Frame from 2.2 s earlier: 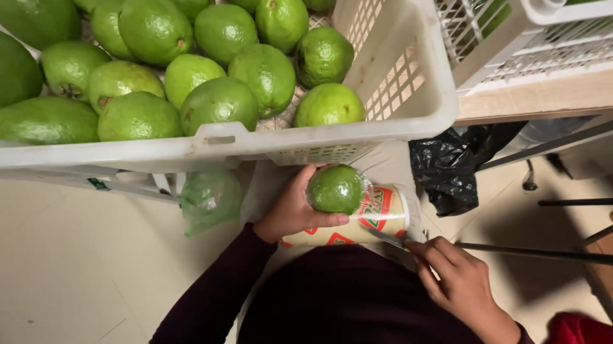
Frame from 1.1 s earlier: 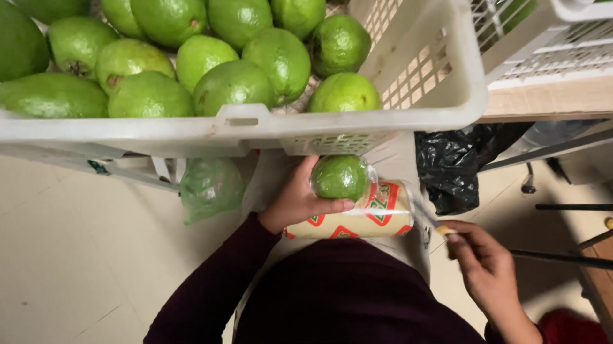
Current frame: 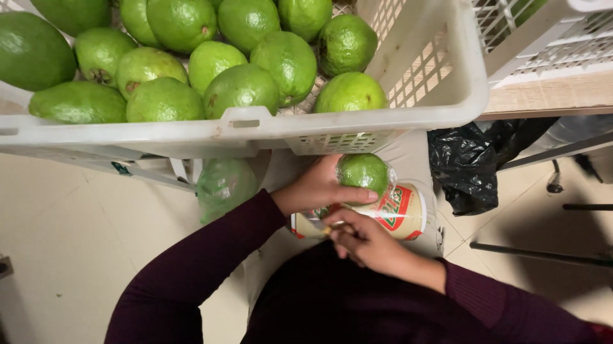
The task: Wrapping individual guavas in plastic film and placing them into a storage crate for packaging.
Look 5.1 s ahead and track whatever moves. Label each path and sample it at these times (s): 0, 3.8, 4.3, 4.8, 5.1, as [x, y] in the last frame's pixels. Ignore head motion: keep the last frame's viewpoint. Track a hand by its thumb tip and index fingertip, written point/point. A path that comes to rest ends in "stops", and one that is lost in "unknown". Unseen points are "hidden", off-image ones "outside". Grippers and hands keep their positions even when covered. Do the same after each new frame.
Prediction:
small oval green guava: [181, 21] [181, 21] [173, 11] hidden outside
right hand: [334, 235]/[323, 225] outside [185, 41]/outside unknown

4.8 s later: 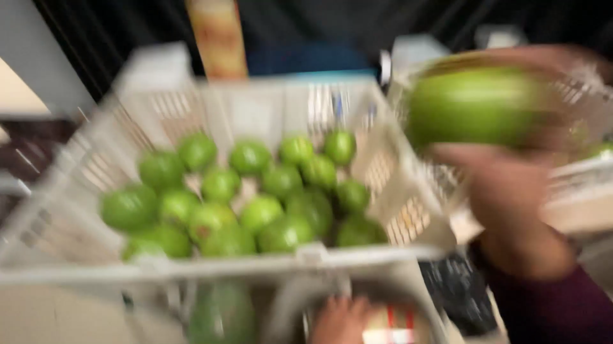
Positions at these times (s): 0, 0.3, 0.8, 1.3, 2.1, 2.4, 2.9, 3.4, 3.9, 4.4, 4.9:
small oval green guava: [476, 107] [582, 277] [575, 288] [571, 291] [564, 292] [564, 291] [569, 286] [568, 286] [565, 286] stops
plastic film roll with red logos: hidden [377, 343] [376, 341] [374, 337] [374, 338] [371, 342] [370, 340] [369, 331] stops
right hand: [436, 150]/[471, 74] outside/[589, 240] [611, 302]/[588, 263] [605, 303]/[582, 265] [604, 306]/[577, 267] [604, 304]/[576, 264] [606, 296]/[578, 261] [603, 294]/[578, 262] [599, 294]/[572, 261] stops

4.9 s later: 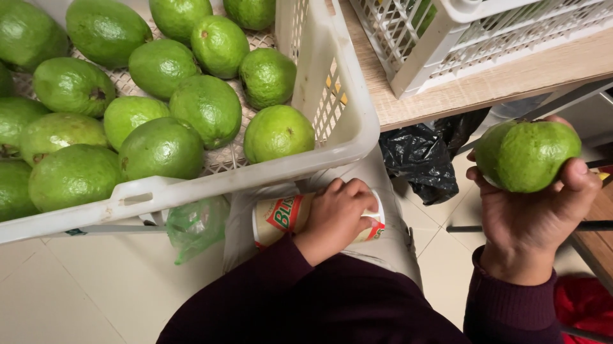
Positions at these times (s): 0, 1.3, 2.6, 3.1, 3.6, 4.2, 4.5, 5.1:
small oval green guava: [527, 155] [526, 158] [334, 188] [338, 186] [342, 181] [331, 193] [325, 206] [326, 254]
plastic film roll with red logos: [319, 218] [319, 216] [319, 226] [318, 223] [323, 220] [320, 238] [312, 247] [308, 246]
left hand: [371, 221]/[371, 212] [365, 203]/[367, 207] [371, 261]/[388, 243] [364, 236]/[359, 240] [330, 237]/[329, 240] [344, 262]/[341, 265] [343, 270]/[340, 287] [347, 231]/[349, 224]
right hand: [569, 164]/[549, 124] [570, 168]/[548, 125] [336, 190]/[326, 161] [342, 186]/[331, 163] [349, 183]/[339, 155] [336, 199]/[323, 179] [327, 215]/[307, 189] [325, 230]/[313, 230]

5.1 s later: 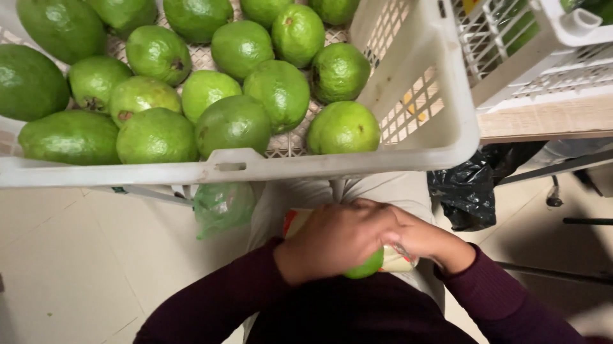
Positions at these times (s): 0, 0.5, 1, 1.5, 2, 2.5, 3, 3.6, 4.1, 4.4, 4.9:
small oval green guava: [362, 258] [352, 242] [354, 240] [350, 244] [348, 229] [354, 256] [368, 239] [366, 238] [358, 257] [363, 241] [362, 246]
left hand: [390, 239]/[394, 233] [377, 209]/[375, 213] [373, 207]/[374, 210] [379, 209]/[376, 213] [362, 191]/[370, 192] [370, 198]/[370, 201] [360, 273]/[356, 187] [357, 270]/[362, 206] [360, 286]/[362, 228] [370, 268]/[368, 215] [368, 240]/[366, 217]
right hand: [366, 233]/[351, 232] [387, 222]/[385, 221] [401, 208]/[399, 209] [367, 261]/[362, 246] [337, 254]/[327, 228] [348, 288]/[333, 235] [358, 226]/[339, 194] [360, 213]/[339, 205] [339, 204]/[342, 207] [362, 198]/[332, 204] [357, 280]/[344, 217]

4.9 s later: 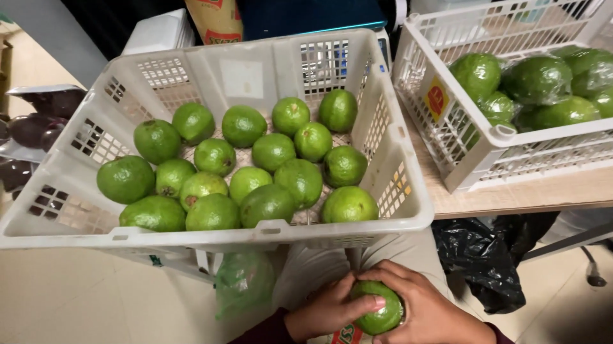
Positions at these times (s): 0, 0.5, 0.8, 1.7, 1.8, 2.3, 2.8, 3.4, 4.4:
small oval green guava: [375, 307] [380, 297] [370, 292] [367, 271] [367, 272] [364, 270] [365, 270] [364, 271] [361, 267]
small knife with yellow handle: hidden hidden hidden [484, 257] [470, 308] [423, 319] [436, 301] [474, 296] [352, 326]
left hand: [379, 299]/[378, 281] [376, 335]/[379, 264] [376, 320]/[374, 269] [377, 293]/[366, 257] [377, 293]/[366, 258] [376, 290]/[363, 256] [376, 293]/[363, 256] [374, 294]/[361, 257] [372, 279]/[370, 254]
right hand: [372, 341]/[357, 278] [383, 299]/[365, 272] [401, 264]/[396, 266] [499, 279]/[486, 257] [491, 321]/[474, 296] [443, 339]/[423, 318] [455, 324]/[440, 303] [488, 306]/[478, 293] [363, 331]/[350, 323]

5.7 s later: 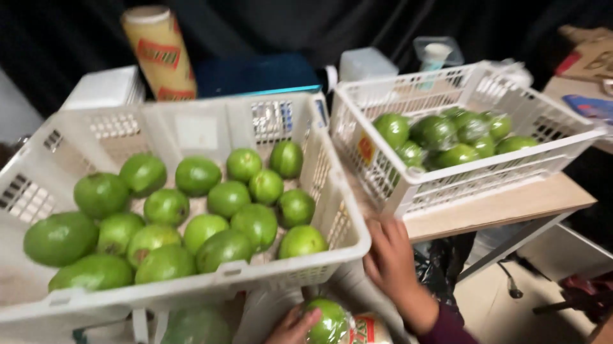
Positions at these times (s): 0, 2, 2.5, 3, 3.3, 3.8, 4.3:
large green guava: [254, 226] [256, 217] [257, 207] [448, 182] [451, 274] [456, 282] [464, 284]
plastic film roll with red logos: [351, 333] hidden hidden [332, 335] [337, 337] stops
right hand: [367, 244]/[365, 221] [281, 244]/[231, 213] [283, 229]/[239, 185] [456, 237]/[452, 154] [487, 277]/[445, 247] [491, 285]/[464, 257] [498, 288]/[462, 259]

